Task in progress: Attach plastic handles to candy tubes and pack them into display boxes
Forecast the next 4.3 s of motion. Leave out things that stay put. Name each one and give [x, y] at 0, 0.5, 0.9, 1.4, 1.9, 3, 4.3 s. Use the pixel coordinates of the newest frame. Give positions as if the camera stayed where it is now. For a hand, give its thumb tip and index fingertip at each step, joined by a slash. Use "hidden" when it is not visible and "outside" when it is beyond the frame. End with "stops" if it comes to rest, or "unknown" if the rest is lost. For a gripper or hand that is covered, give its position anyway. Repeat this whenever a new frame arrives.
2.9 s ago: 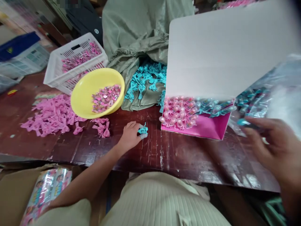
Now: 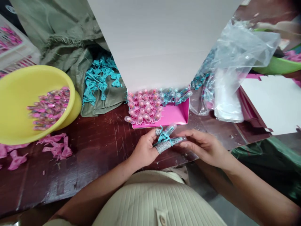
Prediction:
turquoise plastic handle: [163, 136] [158, 139] [181, 135] [165, 105] hidden hidden hidden
clear candy tube with blue base: [171, 130] [169, 131] [201, 130] hidden hidden hidden hidden
clear candy tube with blue base: [178, 140] [172, 143] [195, 134] hidden hidden hidden hidden
turquoise plastic handle: hidden hidden hidden hidden hidden [126, 125] [164, 142]
left hand: [174, 147]/[169, 139] [167, 148]/[164, 137] [169, 135]/[165, 133] [150, 117]/[160, 112] [131, 102]/[131, 94] [127, 129]/[130, 127] [162, 143]/[165, 149]
right hand: [181, 145]/[176, 136] [180, 145]/[175, 141] [193, 134]/[182, 128] [171, 107]/[177, 107] [165, 105]/[168, 107] unknown

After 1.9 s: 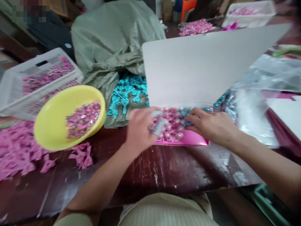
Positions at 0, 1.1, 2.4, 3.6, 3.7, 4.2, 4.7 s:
turquoise plastic handle: hidden [153, 141] [189, 162] [195, 162] [195, 161] [233, 141] [200, 124]
clear candy tube with blue base: hidden hidden [195, 155] [206, 158] [207, 155] [255, 140] hidden
clear candy tube with blue base: hidden hidden hidden [211, 166] [212, 165] [263, 144] hidden
left hand: [159, 120]/[159, 112] [156, 145]/[157, 143] [187, 163]/[191, 170] [195, 167]/[195, 166] [199, 167]/[197, 163] [208, 150]/[200, 142] [188, 127]/[195, 123]

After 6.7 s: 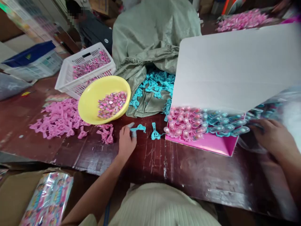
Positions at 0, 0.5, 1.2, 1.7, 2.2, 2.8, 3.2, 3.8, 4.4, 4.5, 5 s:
turquoise plastic handle: [140, 128] [144, 120] [136, 140] [190, 171] [199, 165] [206, 162] [203, 159] [201, 158] [207, 171] [209, 178] [248, 145]
clear candy tube with blue base: hidden hidden [247, 175] [202, 170] [213, 168] [215, 156] [213, 154] [213, 154] [222, 170] [225, 180] [279, 150]
clear candy tube with blue base: hidden hidden hidden hidden hidden [265, 133] [223, 171] [221, 170] [228, 189] [232, 201] [284, 155]
left hand: [134, 134]/[135, 125] [139, 126]/[146, 118] [140, 144]/[136, 132] [192, 177]/[196, 175] [194, 166]/[202, 172] [211, 171]/[211, 164] [216, 173]/[211, 166] [211, 172]/[207, 164] [225, 195]/[219, 183] [222, 200]/[216, 188] [204, 155]/[205, 145]
right hand: [249, 125]/[249, 120] [259, 132]/[269, 120] [241, 179]/[237, 168] [205, 175]/[197, 164] [212, 172]/[208, 167] [262, 137]/[260, 128] [228, 179]/[223, 166] [225, 184]/[220, 158] [235, 178]/[223, 167] [238, 178]/[225, 164] [250, 156]/[244, 145]

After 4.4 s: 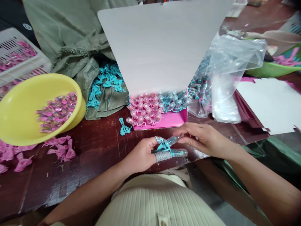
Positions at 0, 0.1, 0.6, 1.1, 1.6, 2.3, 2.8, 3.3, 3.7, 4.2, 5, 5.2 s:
turquoise plastic handle: [164, 146] [166, 151] [186, 113] hidden hidden hidden hidden hidden hidden hidden hidden hidden
clear candy tube with blue base: [174, 140] [176, 147] [201, 110] hidden hidden hidden hidden hidden hidden hidden hidden hidden
clear candy tube with blue base: [179, 153] [183, 160] [204, 113] hidden hidden hidden hidden hidden hidden hidden hidden hidden
turquoise plastic handle: [124, 128] [124, 128] [124, 128] [124, 128] [124, 128] [133, 141] [153, 149] [165, 149] [163, 144] [161, 141] [171, 141] [170, 141]
clear candy tube with blue base: hidden hidden hidden hidden hidden hidden [168, 142] [173, 146] [171, 137] [166, 131] [176, 132] [178, 133]
clear candy tube with blue base: hidden hidden hidden hidden hidden hidden hidden hidden hidden [196, 106] [182, 140] [183, 141]
left hand: [176, 159]/[174, 151] [176, 164]/[173, 157] [158, 133]/[158, 125] [153, 123]/[158, 121] [118, 112]/[119, 107] [134, 145]/[136, 137] [151, 148]/[154, 150] [157, 151]/[164, 153] [162, 144]/[164, 148] [170, 145]/[165, 144] [181, 144]/[179, 143] [177, 143]/[176, 144]
right hand: [182, 142]/[174, 137] [183, 142]/[174, 134] [188, 121]/[184, 114] [169, 114]/[174, 112] [167, 112]/[170, 114] [187, 96]/[189, 96] [179, 143]/[172, 137] [177, 148]/[170, 144] [195, 112]/[190, 108] [193, 107]/[193, 105] [187, 143]/[179, 137] [186, 144]/[180, 141]

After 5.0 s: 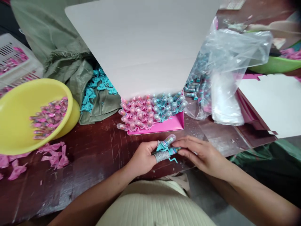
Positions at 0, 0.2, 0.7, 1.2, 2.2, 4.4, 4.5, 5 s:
turquoise plastic handle: [164, 149] [164, 149] [171, 155] [197, 135] [180, 117] hidden hidden hidden
clear candy tube with blue base: [169, 140] [171, 141] [174, 143] [212, 122] [184, 106] hidden hidden hidden
clear candy tube with blue base: [175, 150] [176, 150] [184, 155] [215, 128] [190, 108] hidden hidden hidden
turquoise plastic handle: hidden hidden hidden hidden hidden [122, 157] [131, 158] [141, 158]
clear candy tube with blue base: hidden hidden hidden hidden hidden [165, 149] [149, 150] [157, 151]
left hand: [173, 155]/[172, 152] [169, 153]/[169, 153] [176, 158]/[173, 158] [175, 141]/[175, 135] [159, 117]/[163, 115] [118, 159]/[124, 149] [129, 160]/[134, 148] [145, 161]/[148, 153]
right hand: [181, 154]/[172, 147] [180, 154]/[173, 150] [189, 166]/[183, 155] [198, 137]/[204, 125] [182, 117]/[185, 111] [167, 155]/[168, 147] [150, 160]/[149, 148] [153, 157]/[152, 151]

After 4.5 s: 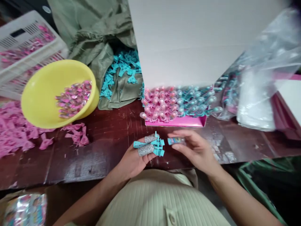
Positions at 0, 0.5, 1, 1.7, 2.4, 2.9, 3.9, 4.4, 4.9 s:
turquoise plastic handle: [155, 145] [166, 147] [176, 146] [187, 142] [185, 144] [180, 141] [175, 153] [174, 152] [177, 160]
clear candy tube with blue base: [176, 141] [183, 142] [186, 142] [198, 141] [196, 140] [189, 135] [188, 148] [185, 145] [191, 151]
clear candy tube with blue base: hidden hidden hidden hidden hidden [196, 148] [190, 161] [189, 160] [196, 169]
left hand: [154, 147]/[157, 137] [171, 150]/[174, 144] [176, 148]/[186, 146] [182, 144]/[190, 143] [194, 154]/[191, 148] [194, 152]/[186, 148] [177, 156]/[183, 154] [175, 154]/[175, 160] [181, 156]/[177, 164]
right hand: [176, 150]/[176, 138] [179, 148]/[177, 142] [188, 151]/[186, 132] [198, 145]/[194, 142] [213, 84]/[214, 89] [203, 157]/[197, 148] [195, 156]/[191, 153] [199, 157]/[192, 142] [201, 161]/[190, 142]

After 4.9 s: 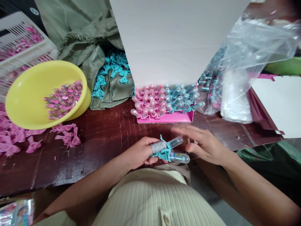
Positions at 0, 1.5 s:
left hand: [167, 147]/[164, 155] [159, 116]/[166, 115]

